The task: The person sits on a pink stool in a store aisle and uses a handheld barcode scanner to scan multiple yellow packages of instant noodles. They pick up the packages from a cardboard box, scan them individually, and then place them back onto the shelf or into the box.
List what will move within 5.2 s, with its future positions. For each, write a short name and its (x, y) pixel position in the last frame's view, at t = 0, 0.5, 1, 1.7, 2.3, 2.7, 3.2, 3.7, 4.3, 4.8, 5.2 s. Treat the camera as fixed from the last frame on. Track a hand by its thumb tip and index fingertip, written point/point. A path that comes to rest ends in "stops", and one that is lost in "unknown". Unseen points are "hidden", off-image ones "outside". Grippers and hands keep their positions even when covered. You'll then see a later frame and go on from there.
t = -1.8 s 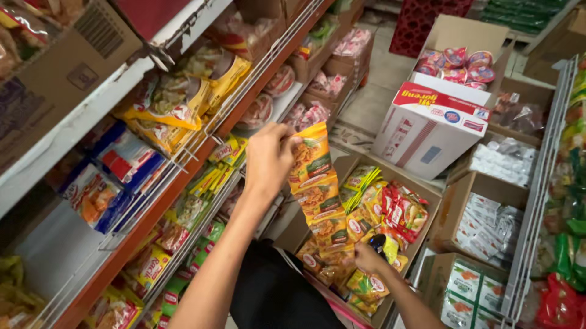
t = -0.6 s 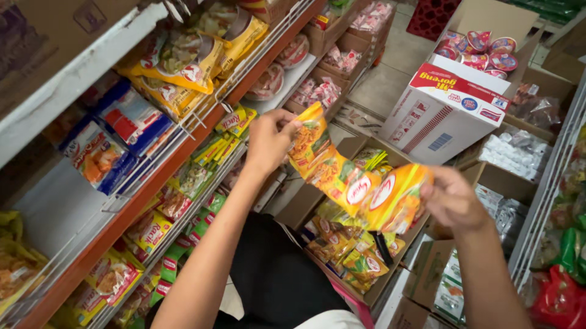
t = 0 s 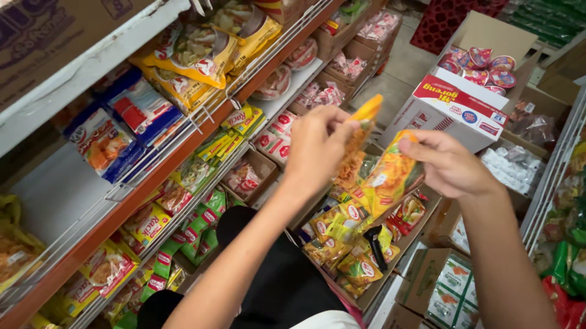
strip of orange-yellow Sasa packets: (364, 178) (360, 165) (322, 175) (317, 163) (310, 165) (313, 171) (354, 191) (367, 195) (378, 174) (372, 200) (345, 241)
left hand: (353, 125)/(348, 126) (355, 125)/(353, 126) (300, 111)/(300, 111) (303, 90)/(298, 89) (293, 103)/(290, 103) (289, 115)/(286, 116) (318, 152)/(316, 153) (343, 152)/(340, 150) (378, 175)/(375, 169) (331, 203)/(340, 147) (299, 259)/(311, 204)
right hand: (405, 143)/(392, 148) (382, 149)/(372, 151) (365, 201)/(357, 203) (350, 223)/(349, 210) (345, 243)/(354, 235) (342, 238)/(344, 239) (364, 204)/(362, 213) (386, 196)/(376, 199) (373, 160)/(369, 172) (373, 183)/(375, 190) (351, 198)/(348, 203)

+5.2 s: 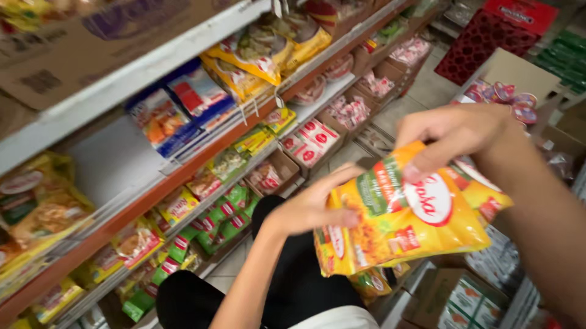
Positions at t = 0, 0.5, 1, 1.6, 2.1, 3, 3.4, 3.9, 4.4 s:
strip of orange-yellow Sasa packets: (403, 215) (326, 242) (315, 221) (300, 222) (267, 229) (258, 252) (269, 244) (283, 251) (290, 250)
left hand: (360, 226)/(372, 182) (278, 258)/(290, 229) (282, 228)/(293, 201) (266, 211)/(287, 187) (243, 206)/(263, 187) (238, 213)/(252, 200) (235, 217)/(247, 207) (248, 216)/(257, 198) (269, 218)/(285, 196)
right hand: (414, 177)/(406, 184) (332, 185)/(323, 194) (319, 167)/(309, 173) (291, 142)/(274, 161) (292, 183)/(290, 191) (317, 214)/(312, 216) (333, 208)/(328, 216) (341, 237)/(336, 227) (319, 232)/(315, 227)

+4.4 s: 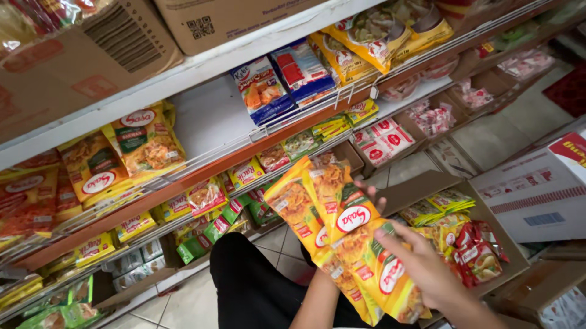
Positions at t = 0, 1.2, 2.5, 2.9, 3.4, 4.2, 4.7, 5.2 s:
strip of orange-yellow Sasa packets: (343, 239) (329, 247) (337, 240) (324, 235) (377, 211) (362, 240) (364, 240) (367, 255)
left hand: (329, 202)/(352, 185) (320, 188)/(323, 199) (328, 193)/(336, 198) (320, 194)/(338, 197) (356, 165)/(366, 161) (376, 317)/(364, 260) (380, 312)/(374, 311) (332, 204)/(348, 198)
right hand: (381, 231)/(373, 225) (396, 269)/(389, 276) (407, 187)/(378, 197) (342, 256)/(355, 203) (375, 233)/(378, 195) (378, 243)/(359, 232) (392, 211)/(365, 209) (378, 231)/(359, 225)

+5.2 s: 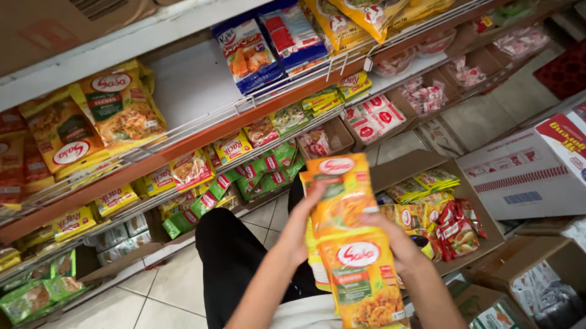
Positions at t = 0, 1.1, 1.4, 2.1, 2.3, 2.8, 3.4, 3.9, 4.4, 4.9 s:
strip of orange-yellow Sasa packets: (353, 239) (317, 209) (274, 202) (196, 109) (183, 98) (171, 99) (158, 111) (153, 100) stops
left hand: (320, 188)/(337, 183) (285, 173)/(259, 155) (216, 165)/(197, 155) (135, 60)/(140, 60) (150, 56)/(142, 44) (134, 102)/(118, 94) (138, 124)/(100, 98) (202, 188)/(192, 165) (167, 199)/(210, 168) (331, 145)/(354, 149)
right hand: (365, 216)/(346, 210) (330, 254)/(324, 202) (297, 255)/(290, 202) (158, 110)/(162, 97) (151, 78)/(159, 83) (151, 59)/(155, 60) (134, 62)/(143, 56) (220, 156)/(185, 168) (196, 251)/(179, 219) (334, 186)/(345, 148)

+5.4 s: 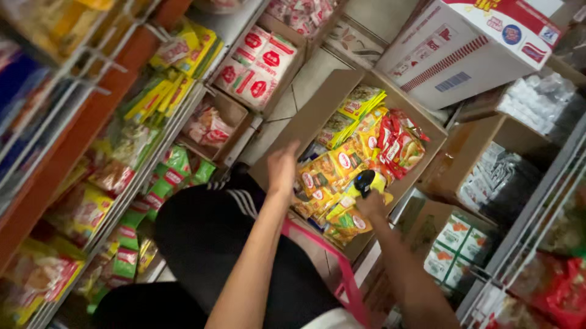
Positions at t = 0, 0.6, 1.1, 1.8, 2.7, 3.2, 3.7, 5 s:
black handheld barcode scanner: (364, 183) (365, 181) (343, 210) (383, 190) (374, 163) (364, 190) (363, 185) (364, 197)
left hand: (295, 140)/(297, 145) (305, 145)/(309, 152) (304, 148)/(307, 153) (344, 231)/(348, 179) (346, 197)/(354, 186) (343, 196)/(347, 185) (337, 193)/(343, 183) (323, 181)/(325, 174)
right hand: (355, 193)/(366, 189) (356, 188)/(364, 187) (343, 226)/(351, 212) (361, 198)/(371, 192) (360, 161)/(359, 162) (358, 181)/(355, 189) (357, 181)/(357, 193) (352, 195)/(352, 200)

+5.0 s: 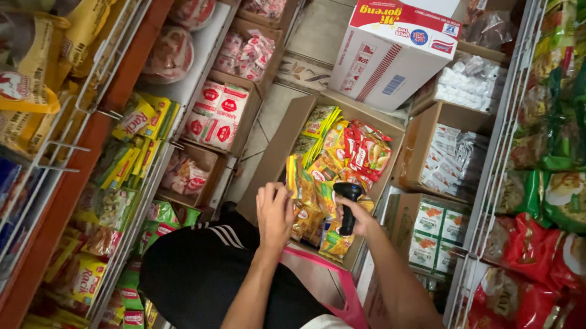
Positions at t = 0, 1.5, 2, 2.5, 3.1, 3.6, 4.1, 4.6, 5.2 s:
black handheld barcode scanner: (348, 199) (326, 164) (311, 225) (324, 177) (303, 200) (260, 186) (280, 241) (307, 203) (330, 189)
strip of small yellow sachets: (304, 194) (291, 184) (275, 173) (286, 183) (232, 170) (264, 188) (258, 188) (276, 181) (296, 172)
left hand: (292, 200)/(290, 194) (270, 189)/(278, 180) (244, 180)/(256, 168) (249, 186)/(263, 174) (111, 175)/(141, 148) (230, 222)/(245, 203) (199, 216)/(224, 190) (228, 206)/(239, 186) (249, 195)/(256, 171)
right hand: (336, 200)/(339, 204) (311, 182)/(313, 171) (313, 246)/(308, 220) (310, 193)/(309, 178) (275, 228)/(276, 208) (233, 203)/(237, 190) (277, 265)/(287, 256) (293, 221)/(301, 215) (305, 205)/(309, 186)

